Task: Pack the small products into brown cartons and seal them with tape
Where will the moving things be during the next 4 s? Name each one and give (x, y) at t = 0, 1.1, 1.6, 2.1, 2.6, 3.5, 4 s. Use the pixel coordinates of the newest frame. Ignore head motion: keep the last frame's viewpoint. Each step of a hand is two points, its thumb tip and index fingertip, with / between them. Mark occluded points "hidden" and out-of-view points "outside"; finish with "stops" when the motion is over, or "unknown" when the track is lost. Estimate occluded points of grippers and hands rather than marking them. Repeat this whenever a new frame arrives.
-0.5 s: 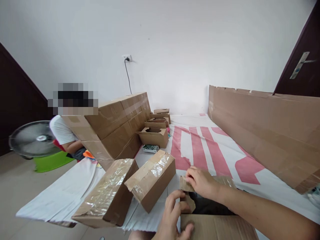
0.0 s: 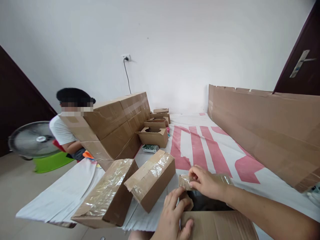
small brown carton: (213, 208) (212, 209) (212, 209) (212, 211) (209, 207) (208, 207) (206, 206)
left hand: (192, 221)/(191, 204) (192, 221)/(191, 209) (192, 221)/(190, 209) (192, 224)/(189, 210) (187, 208)/(187, 197) (177, 188)/(184, 191) (169, 194)/(177, 194)
right hand: (192, 183)/(189, 181) (183, 177)/(183, 176) (188, 180)/(185, 180) (188, 182)/(184, 184) (199, 185)/(193, 180) (200, 185)/(192, 186) (200, 187)/(191, 188)

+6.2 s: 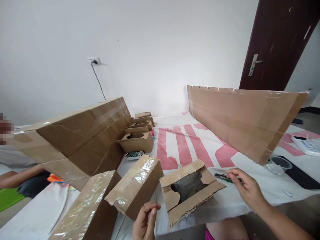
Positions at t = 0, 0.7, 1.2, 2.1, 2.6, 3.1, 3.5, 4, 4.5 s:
small brown carton: (190, 192) (188, 188) (187, 188) (184, 146) (189, 162) (189, 163) (189, 164) (189, 164) (188, 160)
green utility knife: (229, 178) hidden hidden (250, 191) stops
white plastic product packet: (189, 186) (189, 186) (189, 186) (187, 146) (189, 159) (184, 159) (184, 164) (195, 138) (181, 126)
left hand: (157, 206)/(160, 204) (172, 197)/(161, 182) (178, 200)/(180, 193) (172, 163)/(165, 135) (177, 184)/(172, 154) (180, 186)/(173, 164) (179, 186)/(174, 165) (180, 176)/(170, 154) (176, 129)/(172, 127)
right hand: (229, 175)/(225, 175) (198, 176)/(198, 162) (201, 187)/(193, 159) (197, 157)/(198, 132) (198, 161)/(197, 145) (191, 156)/(188, 149) (194, 162)/(191, 159) (202, 135)/(206, 134) (190, 127)/(192, 119)

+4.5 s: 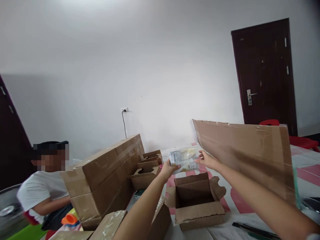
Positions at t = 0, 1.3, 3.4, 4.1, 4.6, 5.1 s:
small brown carton: (197, 200) (197, 200) (144, 181) (146, 176) stops
small brown carton: (159, 220) (159, 220) hidden hidden (180, 217) (180, 207)
green utility knife: (255, 232) (255, 232) (255, 232) (255, 232) (255, 232) (239, 225)
white plastic product packet: (185, 159) (208, 237) (150, 200) (143, 192) (146, 190) (146, 190)
left hand: (181, 162)/(179, 161) outside/(197, 234) unknown
right hand: (194, 160)/(196, 152) (229, 237)/(228, 218) (150, 189)/(147, 184) (144, 197)/(145, 185) (205, 213)/(202, 200) (255, 234)/(246, 224)

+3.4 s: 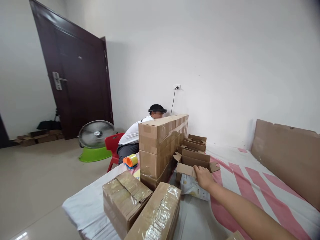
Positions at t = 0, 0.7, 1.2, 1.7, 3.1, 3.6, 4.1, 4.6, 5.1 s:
white plastic product packet: (193, 187) (191, 176) (194, 176) stops
right hand: (199, 177)/(195, 169) (200, 186)/(198, 172) outside outside outside outside outside outside outside

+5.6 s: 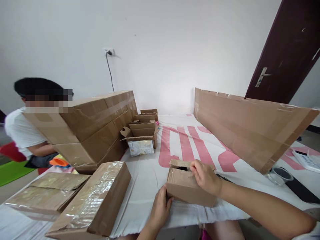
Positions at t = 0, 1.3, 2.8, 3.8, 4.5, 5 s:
small brown carton: (191, 183) (189, 186) (202, 194) (200, 191) (197, 182) (198, 184)
colorful cartoon-printed packet: hidden (188, 182) (200, 188) (198, 183) stops
left hand: (170, 198)/(171, 186) (168, 189)/(167, 189) unknown
right hand: (193, 167)/(192, 171) (238, 198)/(237, 203) (216, 170)/(216, 174) (201, 177)/(199, 173) (208, 187)/(204, 179) (210, 173)/(206, 163)

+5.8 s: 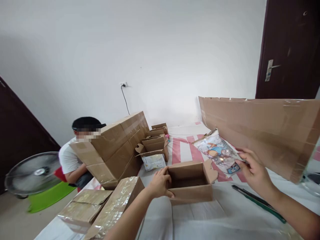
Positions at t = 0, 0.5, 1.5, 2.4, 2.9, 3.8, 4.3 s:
small brown carton: (190, 182) (167, 163) (167, 163) (154, 161) (145, 160) stops
colorful cartoon-printed packet: (220, 153) (209, 196) (197, 190) (171, 189) (166, 185) (161, 174) (155, 175)
left hand: (173, 201)/(170, 184) (182, 192)/(183, 179) (186, 194)/(184, 189) (159, 193)/(159, 197) (161, 194)/(156, 182) (158, 182)/(156, 172) (153, 181)/(147, 173)
right hand: (236, 161)/(233, 160) (224, 199)/(221, 187) (209, 198)/(205, 184) unknown

